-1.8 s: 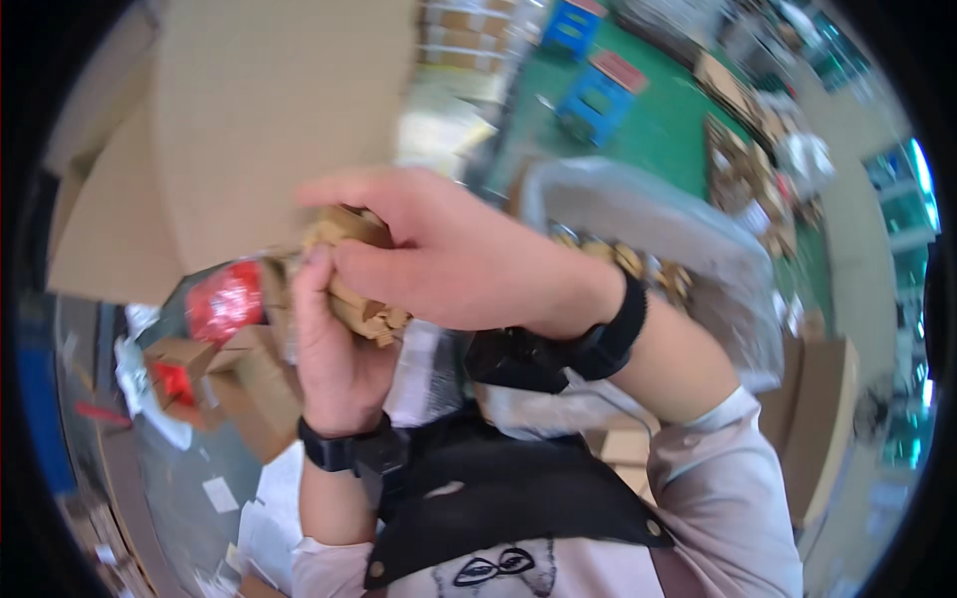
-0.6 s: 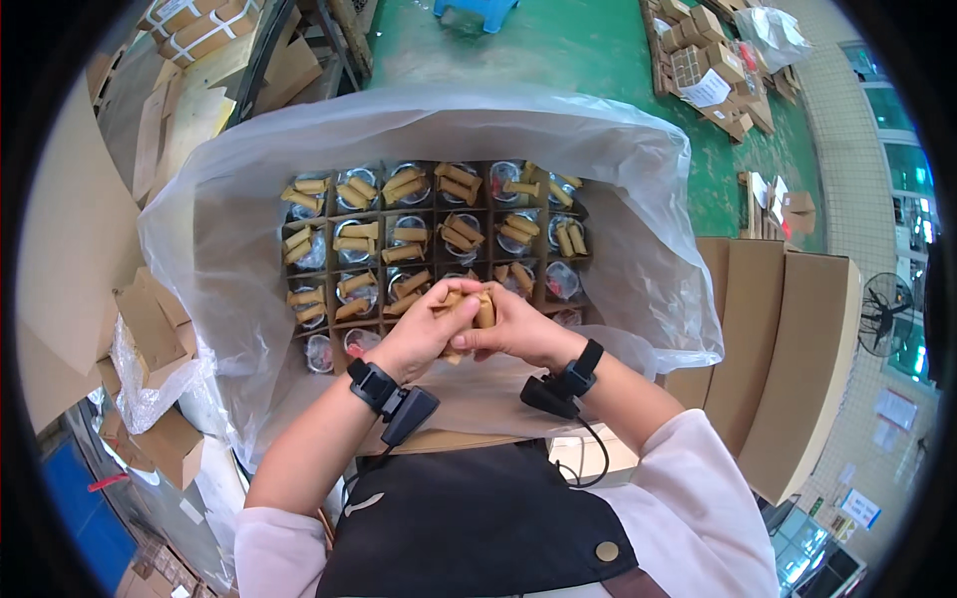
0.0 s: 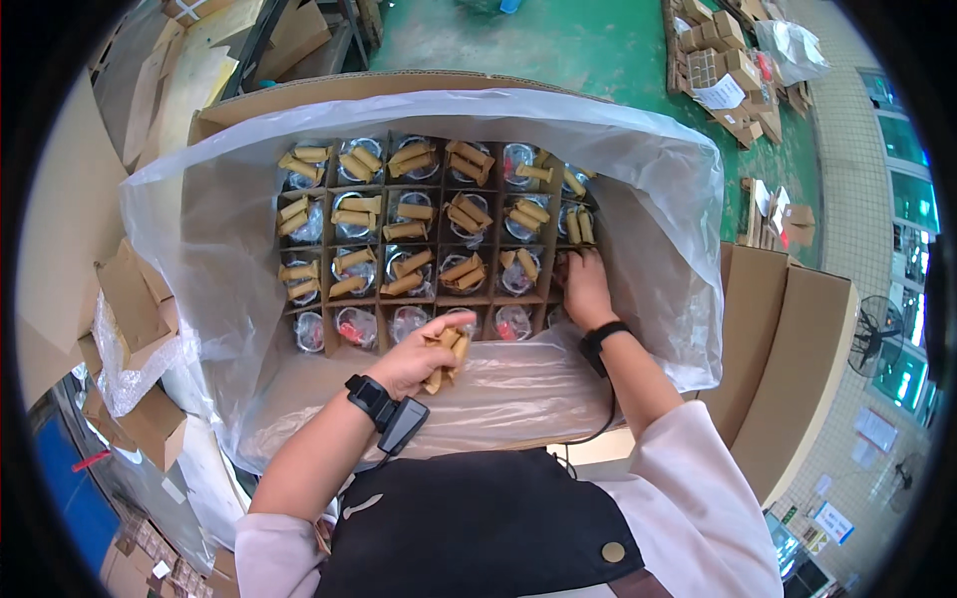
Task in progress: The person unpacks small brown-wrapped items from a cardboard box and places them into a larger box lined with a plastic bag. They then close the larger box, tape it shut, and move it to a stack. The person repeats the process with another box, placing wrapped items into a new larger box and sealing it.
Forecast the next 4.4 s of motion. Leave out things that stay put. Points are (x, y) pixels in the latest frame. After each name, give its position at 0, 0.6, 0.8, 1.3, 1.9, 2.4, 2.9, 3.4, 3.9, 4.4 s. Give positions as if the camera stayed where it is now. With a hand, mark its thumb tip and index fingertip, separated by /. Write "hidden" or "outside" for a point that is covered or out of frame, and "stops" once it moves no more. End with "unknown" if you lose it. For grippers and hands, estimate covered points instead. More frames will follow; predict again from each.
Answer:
bubble wrap sheet: (132, 366) (132, 366) (132, 366) (132, 366) (132, 366) (132, 366) (132, 366) (132, 366) (59, 337) (87, 297)
bunch of brown-wrapped packets: (444, 356) (469, 360) (467, 365) (495, 436) (489, 443) (451, 383) hidden hidden hidden hidden
left hand: (462, 361)/(470, 315) (479, 372)/(483, 336) (475, 371)/(485, 340) (487, 455)/(510, 450) (487, 465)/(512, 455) (452, 357)/(464, 346) (515, 451)/(527, 430) (135, 381)/(97, 365) unknown
right hand: (568, 276)/(569, 255) (471, 361)/(458, 346) (480, 360)/(470, 350) (584, 326)/(582, 308) (567, 304)/(577, 303) (437, 409)/(434, 369) (519, 319)/(522, 315) (385, 512)/(349, 470) (54, 327)/(44, 311) (112, 305)/(118, 300)

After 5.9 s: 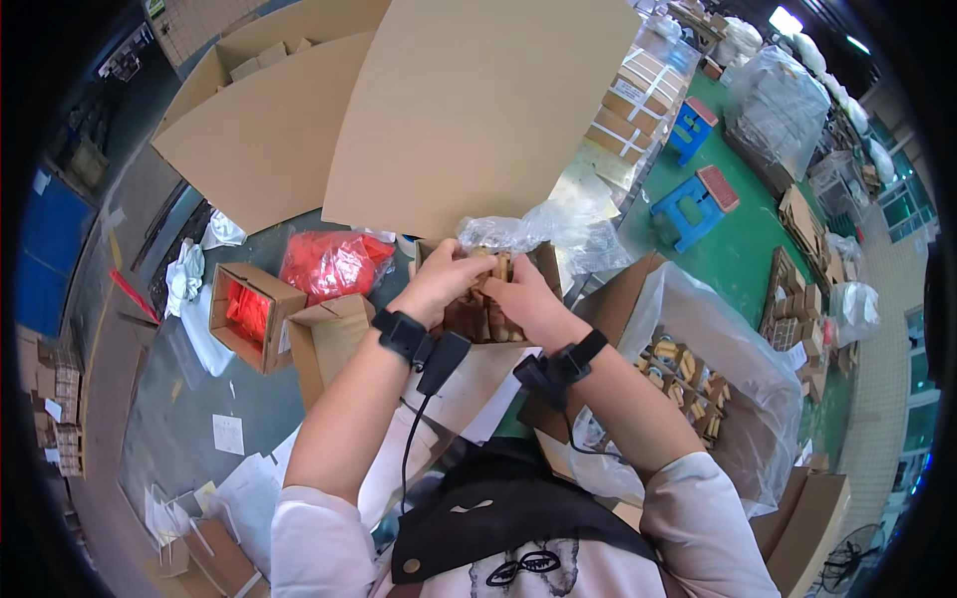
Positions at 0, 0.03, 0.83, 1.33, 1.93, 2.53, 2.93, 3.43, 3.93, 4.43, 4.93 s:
bunch of brown-wrapped packets: (487, 272) (493, 273) (467, 413) (625, 418) (649, 434) (626, 435) (612, 447) (591, 454) (617, 439) (557, 422) hidden
left hand: (490, 249)/(480, 253) (491, 258)/(480, 258) (475, 421)/(461, 373) (630, 443)/(629, 393) (667, 438)/(647, 412) (646, 439)/(635, 426) (628, 456)/(619, 421) (615, 465)/(603, 428) (636, 442)/(628, 431) (593, 491)/(590, 484) (570, 490)/(562, 494)
right hand: (481, 279)/(489, 265) (483, 283)/(489, 268) (497, 438)/(505, 358) (724, 402)/(715, 362) (639, 467)/(640, 458) (639, 451)/(641, 437) (613, 451)/(614, 439) (609, 446)/(611, 434) (618, 441)/(600, 438) (573, 427)/(576, 417) (567, 422)/(565, 405)

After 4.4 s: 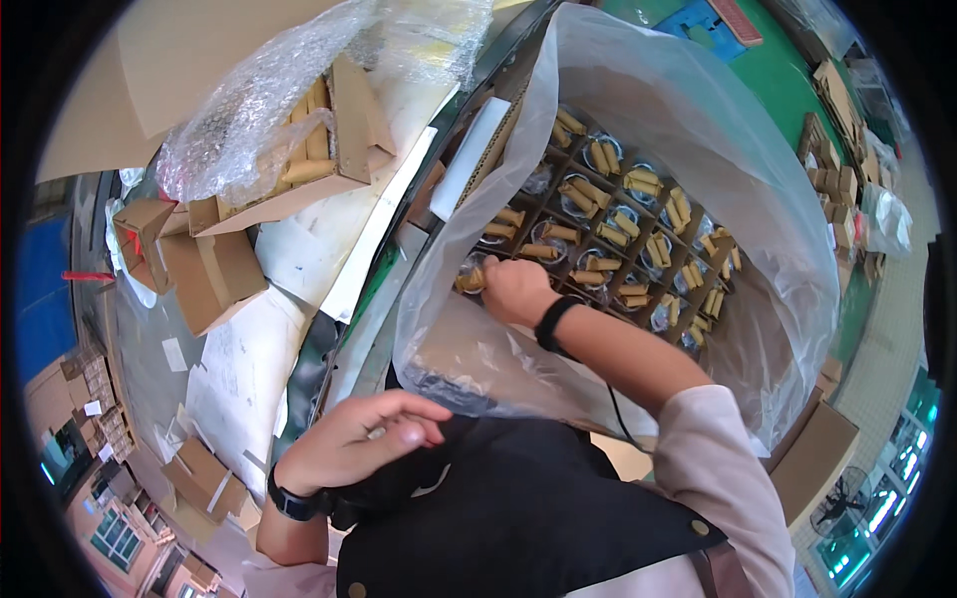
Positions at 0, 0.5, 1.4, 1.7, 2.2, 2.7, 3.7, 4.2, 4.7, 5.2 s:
translucent plastic liner bag: (621, 239) (621, 239) (638, 242) (653, 243) (678, 265) (655, 264) (630, 246) (703, 394) stops
flat cardboard sheet: (202, 45) (202, 45) hidden hidden hidden hidden hidden hidden hidden (821, 369)
left hand: (422, 424)/(442, 402) (423, 403)/(425, 402) (500, 116)/(509, 121) (557, 168)/(541, 151) (650, 108)/(695, 68) (526, 340)/(548, 316) (195, 18)/(189, 28) (158, 11)/(159, 1) unknown
right hand: (494, 287)/(501, 272) (493, 278)/(489, 255) (701, 464)/(708, 441) (708, 395)/(716, 379) (708, 262)/(712, 260) (754, 341)/(751, 315) (718, 319)/(724, 293) (772, 436)/(782, 420) unknown

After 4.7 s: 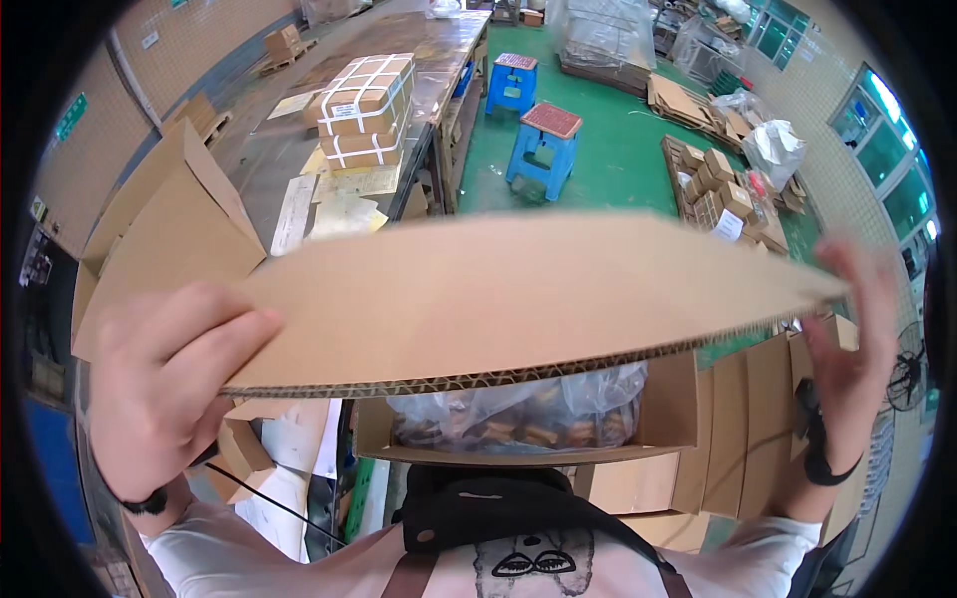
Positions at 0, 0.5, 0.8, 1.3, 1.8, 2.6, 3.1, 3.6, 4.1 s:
large cardboard box: (523, 411) (523, 411) (523, 411) (523, 411) (540, 332) (539, 357) (502, 364) (473, 358) (517, 336)
flat cardboard sheet: (516, 299) (606, 323) (532, 366) (520, 374) (525, 365) (525, 365) hidden hidden hidden
left hand: (242, 387)/(249, 321) (470, 348)/(510, 318) (426, 453)/(451, 401) (468, 432)/(454, 377) (396, 346)/(393, 366) (529, 455)/(527, 438) (508, 408)/(498, 377) (469, 373)/(456, 345) (491, 372)/(486, 352)
right hand: (819, 318)/(842, 247) (769, 351)/(759, 333) (636, 449)/(624, 395) (578, 429)/(588, 366) (727, 359)/(710, 373) (606, 432)/(591, 413) (556, 340)/(552, 313) (408, 268)/(406, 267) (262, 325)/(258, 324)

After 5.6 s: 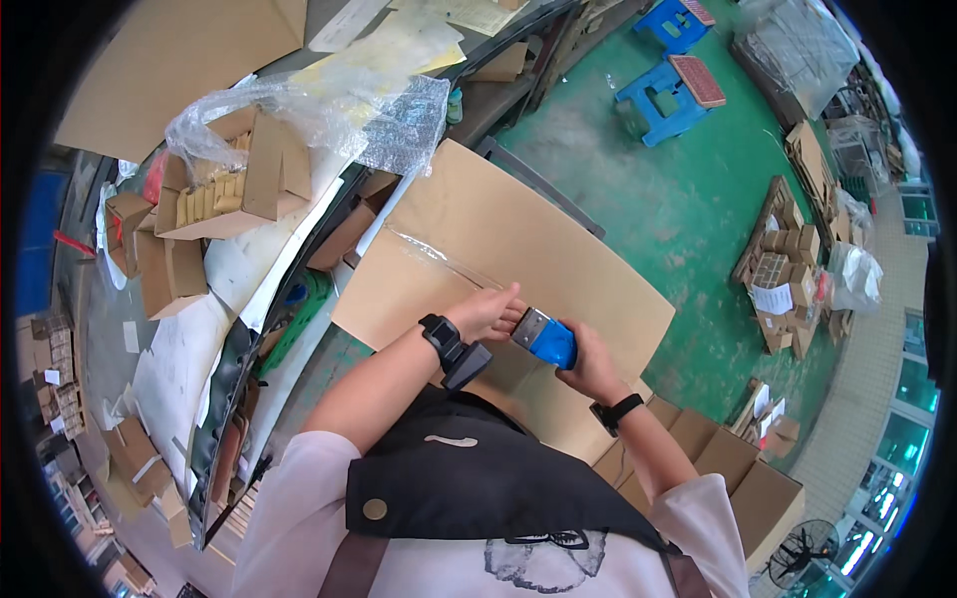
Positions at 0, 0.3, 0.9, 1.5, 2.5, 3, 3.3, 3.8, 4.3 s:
blue tape dispenser: (544, 338) (543, 338) (448, 266) (454, 272) (644, 403) (670, 407) (588, 230) (354, 49) (371, 70)
left hand: (515, 290)/(522, 304) (521, 309)/(529, 318) (392, 221)/(389, 223) (428, 223)/(400, 208) (607, 409)/(615, 392) (660, 415)/(647, 414) (588, 276)/(570, 232) (397, 68)/(395, 44) (452, 158)/(440, 130)
right hand: (561, 365)/(563, 323) (560, 366)/(561, 323) (475, 299)/(479, 266) (469, 283)/(480, 288) (647, 412)/(650, 415) (674, 418)/(664, 415) (638, 392)/(650, 366) (586, 467)/(593, 470) (581, 425)/(570, 427)

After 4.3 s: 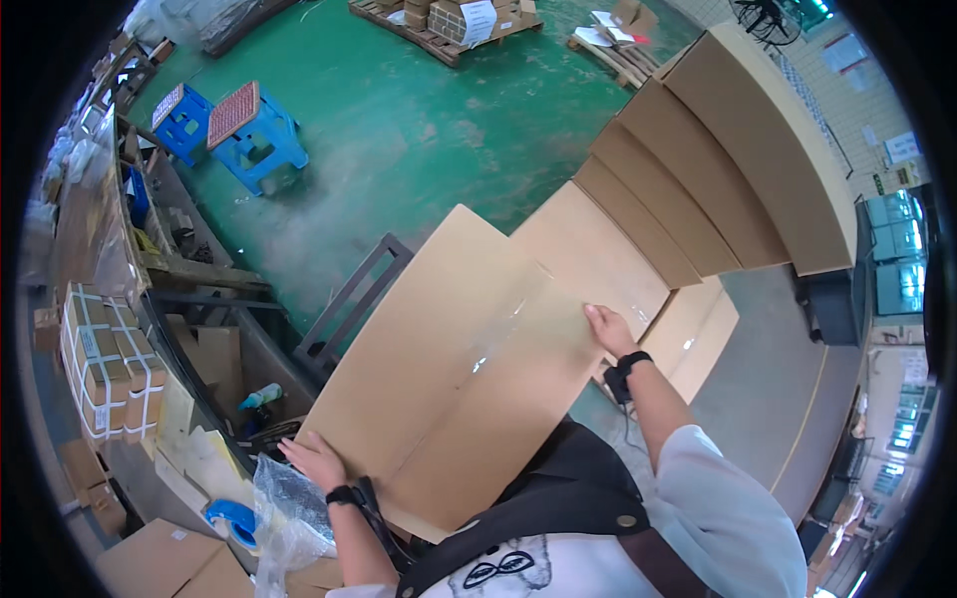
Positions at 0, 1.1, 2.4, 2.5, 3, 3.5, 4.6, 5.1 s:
large cardboard box: (456, 374) (484, 407) (672, 423) (687, 433) (712, 382) (705, 325) (709, 332) (708, 338)
left hand: (311, 435)/(287, 440) (272, 405)/(270, 407) (504, 370)/(494, 372) (552, 372)/(539, 374) (590, 366)/(586, 371) (638, 358)/(623, 360) (589, 552)/(586, 550) (629, 532)/(629, 530)
right hand: (585, 308)/(588, 311) (593, 378)/(578, 384) (754, 450)/(743, 447) (759, 469)/(752, 464) (773, 384)/(764, 381) (756, 312)/(747, 312) (722, 380)/(712, 388) (712, 381)/(716, 378)

